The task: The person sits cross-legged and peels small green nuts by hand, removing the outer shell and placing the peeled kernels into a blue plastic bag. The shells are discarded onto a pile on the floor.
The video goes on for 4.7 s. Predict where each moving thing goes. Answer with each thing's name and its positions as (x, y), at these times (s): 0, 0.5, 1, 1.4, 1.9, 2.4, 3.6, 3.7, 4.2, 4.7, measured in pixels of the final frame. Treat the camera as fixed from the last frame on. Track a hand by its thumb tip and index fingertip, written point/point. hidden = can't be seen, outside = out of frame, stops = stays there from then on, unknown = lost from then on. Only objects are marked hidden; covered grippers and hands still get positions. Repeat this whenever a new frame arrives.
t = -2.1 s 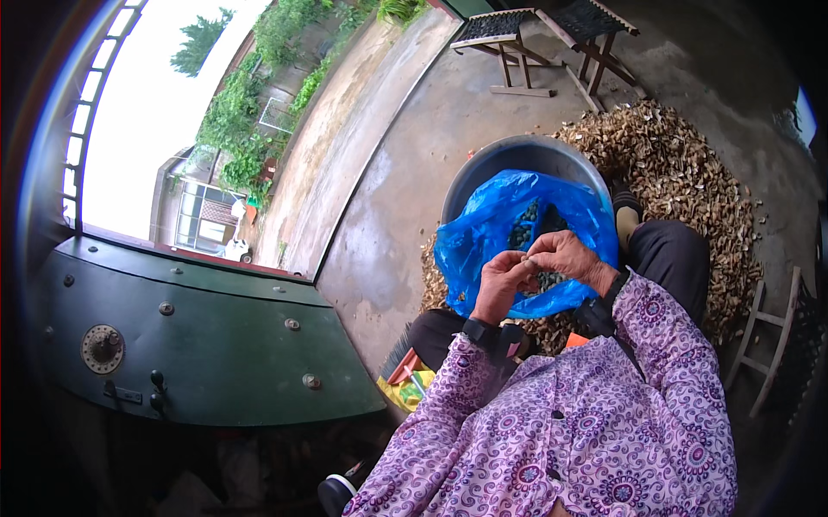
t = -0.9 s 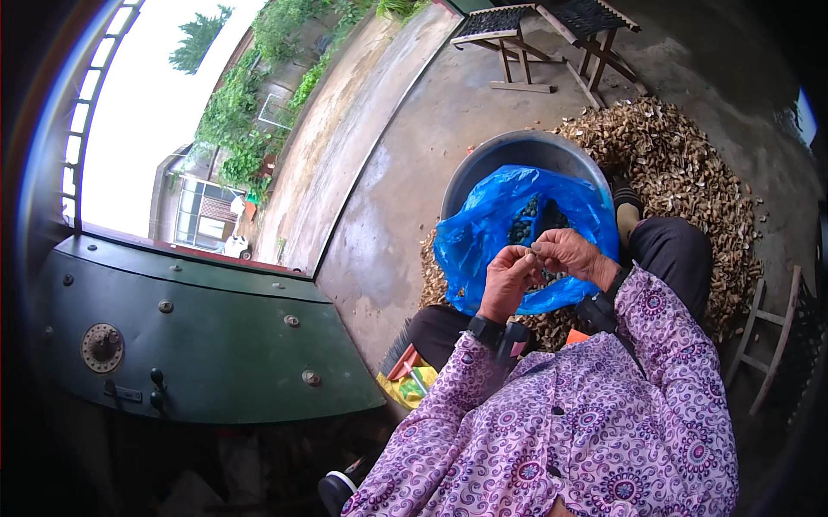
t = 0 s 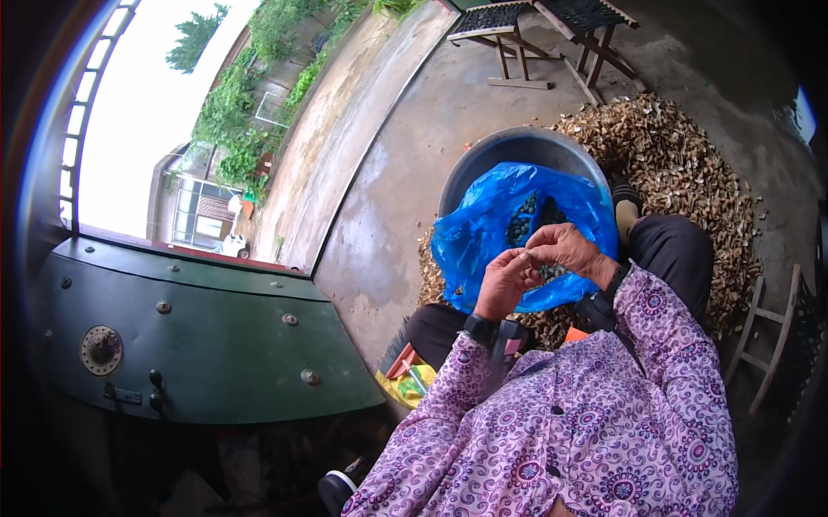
small nut in shell: (524, 252) hidden hidden hidden hidden hidden (523, 254) (521, 251) (537, 233) (525, 229)
left hand: (524, 253)/(530, 252) (529, 251)/(535, 251) (534, 266)/(530, 252) (524, 250)/(533, 245) (527, 247)/(537, 243) (534, 254)/(538, 245) (510, 252)/(511, 247) (506, 251)/(508, 248) (490, 243)/(493, 242) (504, 241)/(504, 244)
right hand: (532, 251)/(529, 247) (527, 267)/(512, 241) (512, 272)/(501, 263) (524, 242)/(514, 254) (528, 247)/(508, 257) (522, 254)/(505, 256) (517, 239)/(523, 254) (515, 236)/(521, 250) (537, 222)/(535, 229) (523, 226)/(527, 235)

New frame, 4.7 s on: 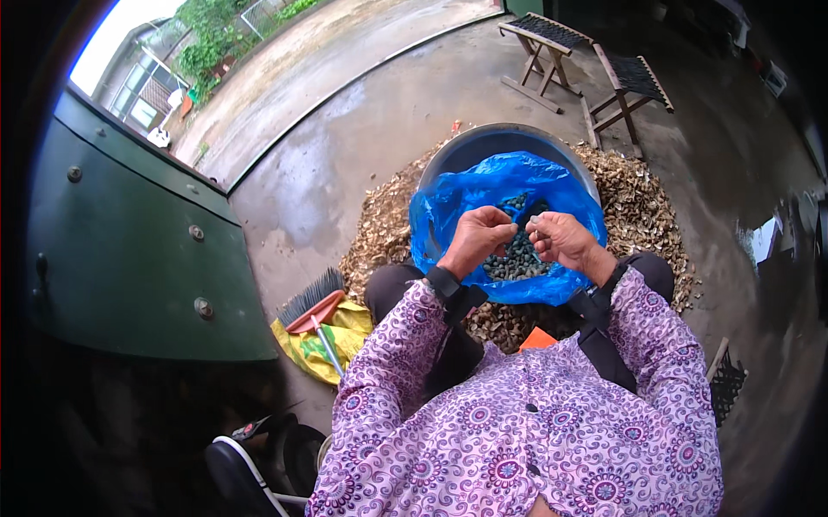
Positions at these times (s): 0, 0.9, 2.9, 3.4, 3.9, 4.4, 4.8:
left hand: (515, 224)/(511, 227) (534, 225)/(532, 227) (534, 235)/(536, 235) (526, 232)/(523, 229) (535, 242)/(534, 244) stops
right hand: (533, 218)/(531, 227) (575, 204)/(569, 211) (533, 282)/(529, 266) (531, 256)/(533, 262) (542, 227)/(539, 239) (539, 224)/(539, 237) (534, 230)/(536, 246)

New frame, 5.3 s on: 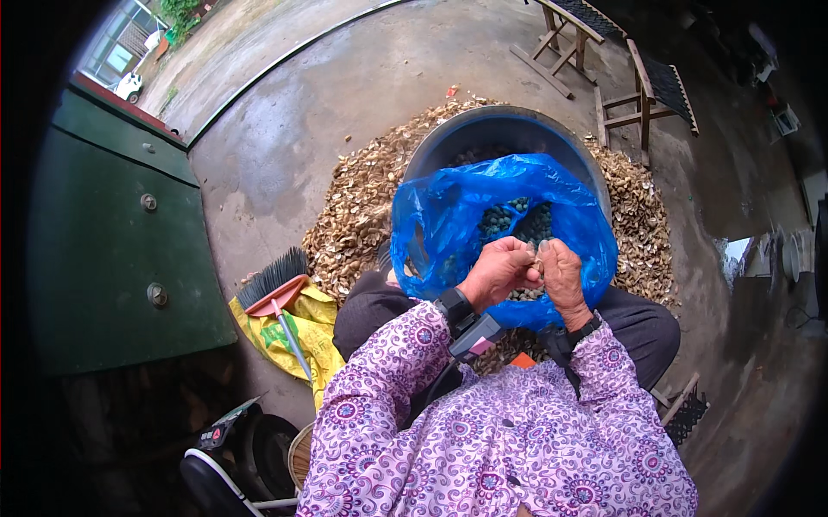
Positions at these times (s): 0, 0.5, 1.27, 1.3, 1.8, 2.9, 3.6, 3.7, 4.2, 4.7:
left hand: (535, 253)/(534, 253) (544, 261)/(538, 256) (531, 251)/(529, 243) (530, 251)/(528, 243) (527, 252)/(526, 243) (544, 270)/(536, 276) (542, 275)/(534, 281) (544, 273)/(534, 280) (542, 267)/(535, 278) (545, 258)/(547, 254)
right hand: (542, 247)/(538, 261) (546, 246)/(537, 257) (524, 260)/(529, 255) (521, 263)/(526, 258) (526, 268)/(526, 266) (541, 253)/(545, 267) (536, 262)/(539, 280) (539, 259)/(539, 275) (540, 257)/(540, 276) (556, 241)/(545, 247)

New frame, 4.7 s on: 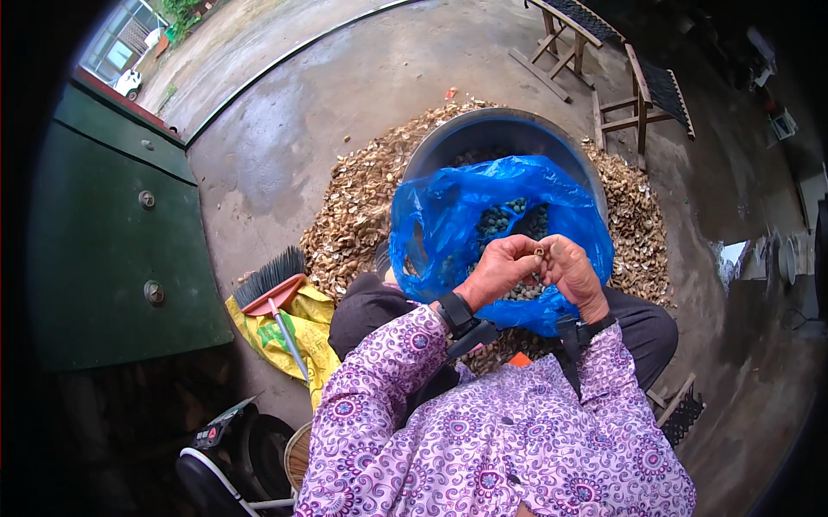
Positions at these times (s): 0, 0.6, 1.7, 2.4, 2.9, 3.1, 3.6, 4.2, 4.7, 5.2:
left hand: (543, 258)/(545, 254) (541, 259)/(536, 257) (535, 247)/(537, 256) (544, 251)/(541, 257) (541, 247)/(540, 251) (541, 250)/(539, 253) (543, 254)/(540, 257) (544, 251)/(544, 258) (535, 244)/(525, 231) (519, 231)/(509, 223)
right hand: (554, 241)/(543, 248) (541, 252)/(537, 265) (554, 236)/(548, 247) (545, 253)/(544, 252) (545, 254)/(540, 251) (549, 253)/(544, 250) (552, 255)/(544, 248) (550, 256)/(542, 249) (607, 232)/(607, 217) (525, 274)/(528, 260)

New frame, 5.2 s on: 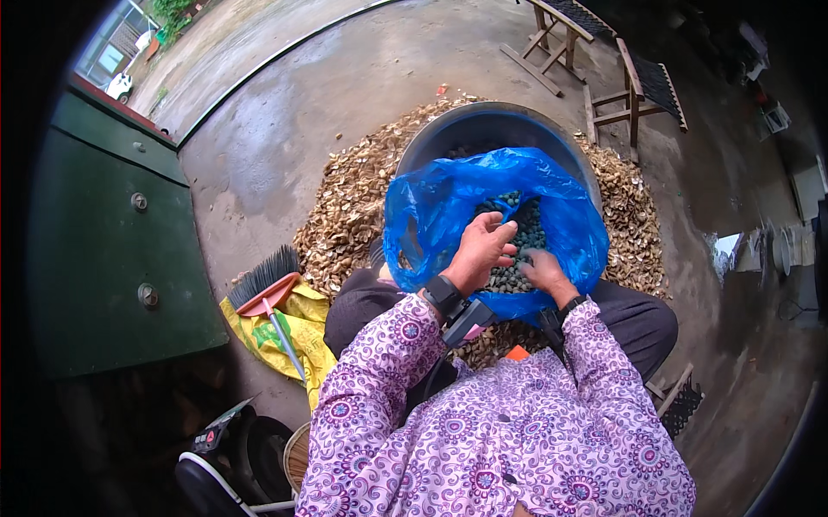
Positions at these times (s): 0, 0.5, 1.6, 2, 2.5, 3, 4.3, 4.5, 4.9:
left hand: (513, 224)/(502, 216) (510, 234)/(504, 230) (510, 232)/(506, 232) (506, 228)/(502, 227) (499, 232)/(498, 234) (516, 237)/(514, 237) (547, 245)/(542, 243) (546, 246)/(543, 242) (538, 238)/(536, 236)
right hand: (520, 267)/(522, 253) (543, 271)/(542, 243) (496, 270)/(503, 235) (543, 244)/(544, 236) (535, 253)/(534, 244) (536, 258)/(538, 258) (545, 240)/(541, 252) (548, 240)/(542, 250) (549, 238)/(540, 245)

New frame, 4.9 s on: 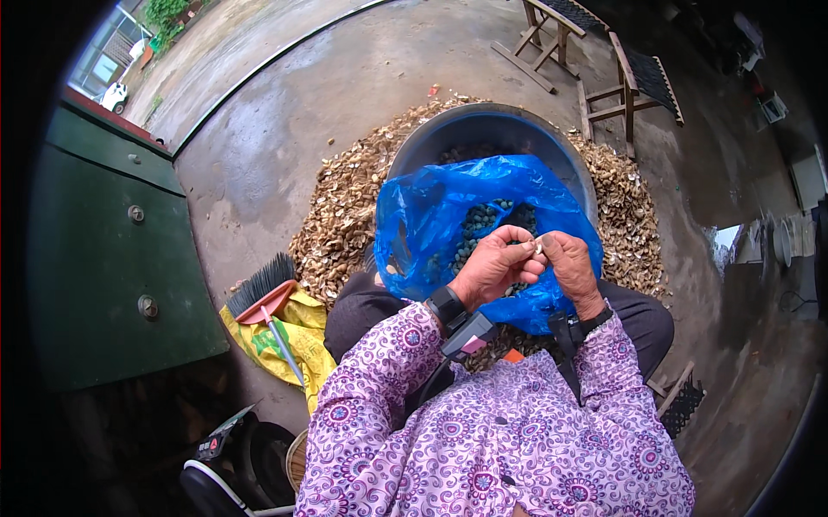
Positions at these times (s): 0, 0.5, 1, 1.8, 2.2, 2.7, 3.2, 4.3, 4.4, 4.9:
small nut in shell: hidden hidden hidden hidden (520, 261) (528, 250) (530, 246) hidden hidden (534, 249)
left hand: (531, 241)/(530, 240) (525, 244)/(518, 239) (540, 256)/(535, 238) (506, 252)/(501, 253) (511, 257)/(508, 253) (526, 249)/(524, 251) (531, 247)/(527, 251) (536, 267)/(537, 263) (537, 267)/(538, 265) (537, 255)/(535, 251)
right hand: (543, 240)/(534, 248) (561, 228)/(555, 239) (564, 232)/(556, 236) (524, 261)/(523, 250) (519, 259)/(521, 260) (532, 253)/(528, 254) (536, 245)/(530, 252) (522, 281)/(503, 256) (522, 281)/(503, 255) (559, 230)/(515, 240)

